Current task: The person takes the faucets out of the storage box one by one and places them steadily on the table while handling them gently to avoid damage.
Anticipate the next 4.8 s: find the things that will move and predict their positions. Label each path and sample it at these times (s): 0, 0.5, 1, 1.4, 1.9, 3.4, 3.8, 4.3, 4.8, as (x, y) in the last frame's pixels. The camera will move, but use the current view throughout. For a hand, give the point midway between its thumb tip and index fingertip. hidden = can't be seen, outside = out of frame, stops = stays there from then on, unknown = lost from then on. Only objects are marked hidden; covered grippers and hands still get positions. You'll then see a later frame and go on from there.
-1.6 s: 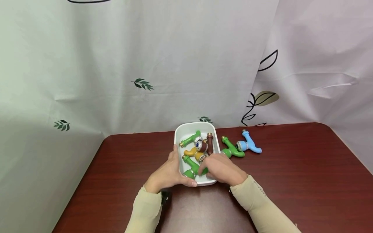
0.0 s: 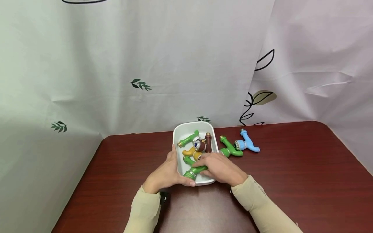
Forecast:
green faucet with green knob: (194, 168) (193, 167) (193, 163) (196, 158) (202, 151) (221, 141) (227, 140) (232, 137) (237, 137)
right hand: (195, 172) (195, 169) (196, 165) (200, 159) (206, 153) (226, 143) (233, 141) (238, 139) (243, 138)

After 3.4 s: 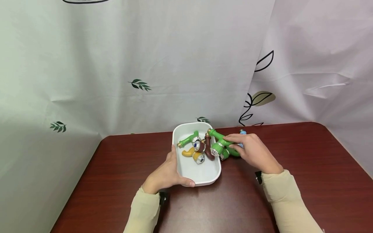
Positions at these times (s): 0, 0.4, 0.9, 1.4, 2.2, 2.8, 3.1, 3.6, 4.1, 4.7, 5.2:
green faucet with green knob: (220, 142) (226, 140) (232, 138) (237, 137) (249, 140) (255, 142) (257, 142) (263, 139) (268, 138) (269, 140) (269, 141)
right hand: (226, 143) (232, 141) (237, 140) (243, 139) (255, 143) (261, 145) (264, 145) (270, 142) (275, 140) (274, 142) (274, 144)

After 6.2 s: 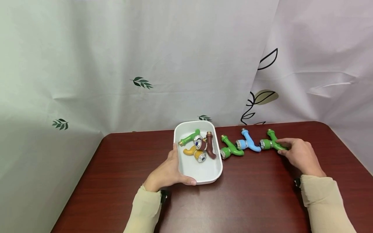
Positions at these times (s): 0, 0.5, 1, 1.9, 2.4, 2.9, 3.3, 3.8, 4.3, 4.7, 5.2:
right hand: (277, 147) (278, 148) (278, 148) (275, 142) (270, 139) (256, 139) (244, 140) (230, 141) (217, 144) (207, 147) (197, 155)

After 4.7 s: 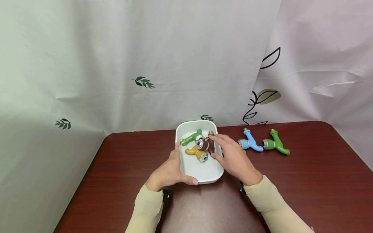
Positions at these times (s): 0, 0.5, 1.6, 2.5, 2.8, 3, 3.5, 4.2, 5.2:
brown faucet: (209, 144) (209, 144) (209, 144) (208, 145) (208, 146) (208, 148) (207, 152) (208, 151) (210, 157)
right hand: (209, 146) (199, 155) (197, 159) (197, 162) (197, 161) (198, 161) (200, 156) (201, 153) (203, 151)

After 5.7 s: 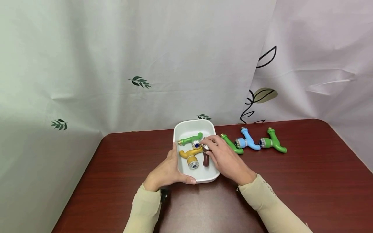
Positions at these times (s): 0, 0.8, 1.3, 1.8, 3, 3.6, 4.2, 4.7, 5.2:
brown faucet: (206, 154) (205, 151) (207, 149) (210, 148) (222, 151) (230, 152) (233, 159) (234, 166) (235, 170)
right hand: (201, 149) (201, 149) (206, 149) (210, 149) (227, 155) (236, 157) (243, 165) (243, 169) (243, 172)

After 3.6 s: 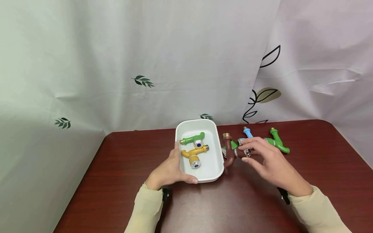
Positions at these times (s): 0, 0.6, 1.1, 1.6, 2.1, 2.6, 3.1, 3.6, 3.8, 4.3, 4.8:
brown faucet: (232, 152) (236, 159) (237, 166) (237, 170) (237, 171) (237, 173) (237, 175) stops
right hand: (239, 157) (246, 165) (246, 169) (245, 172) (244, 174) (242, 178) (245, 182) (247, 183) (247, 184) (245, 186) (244, 187)

